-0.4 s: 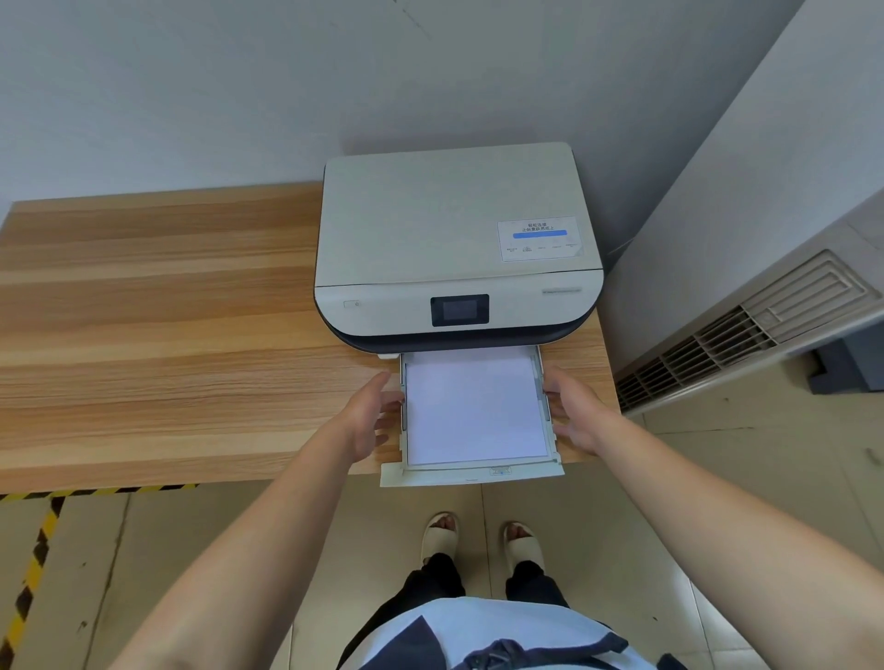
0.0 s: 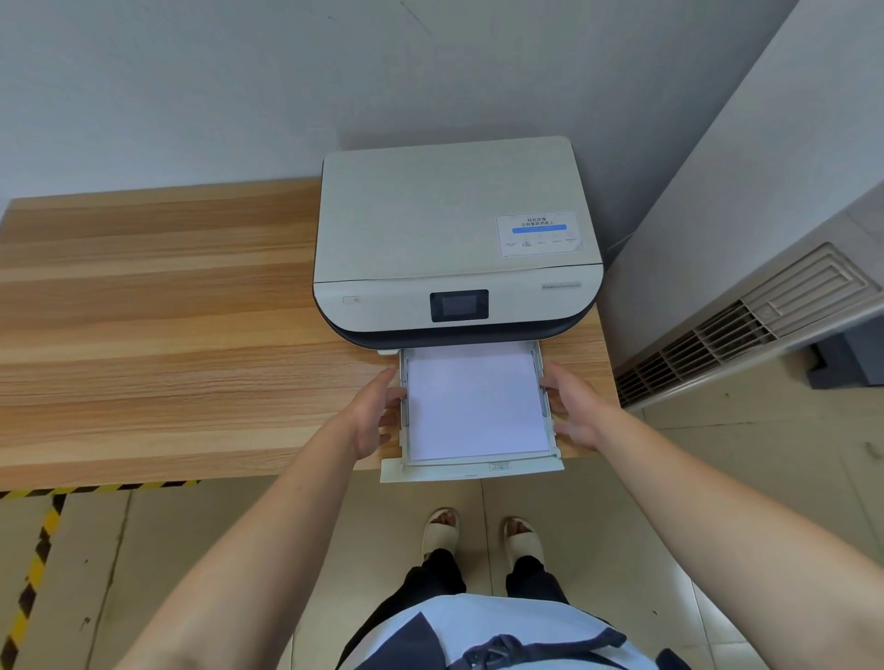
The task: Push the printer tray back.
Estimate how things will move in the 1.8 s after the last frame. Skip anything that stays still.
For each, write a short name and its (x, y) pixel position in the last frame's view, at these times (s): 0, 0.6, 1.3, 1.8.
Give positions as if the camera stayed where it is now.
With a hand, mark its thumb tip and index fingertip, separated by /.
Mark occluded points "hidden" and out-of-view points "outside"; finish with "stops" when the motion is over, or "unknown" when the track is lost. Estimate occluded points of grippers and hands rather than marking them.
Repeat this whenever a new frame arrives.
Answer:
printer paper tray with white paper: (475, 409) (476, 409) (476, 399) (472, 366)
left hand: (394, 368)/(411, 394) (352, 433)/(370, 442) (367, 430)/(381, 437) (365, 371)/(375, 383)
right hand: (540, 356)/(527, 366) (582, 422)/(578, 427) (572, 414)/(565, 427) (573, 358)/(559, 376)

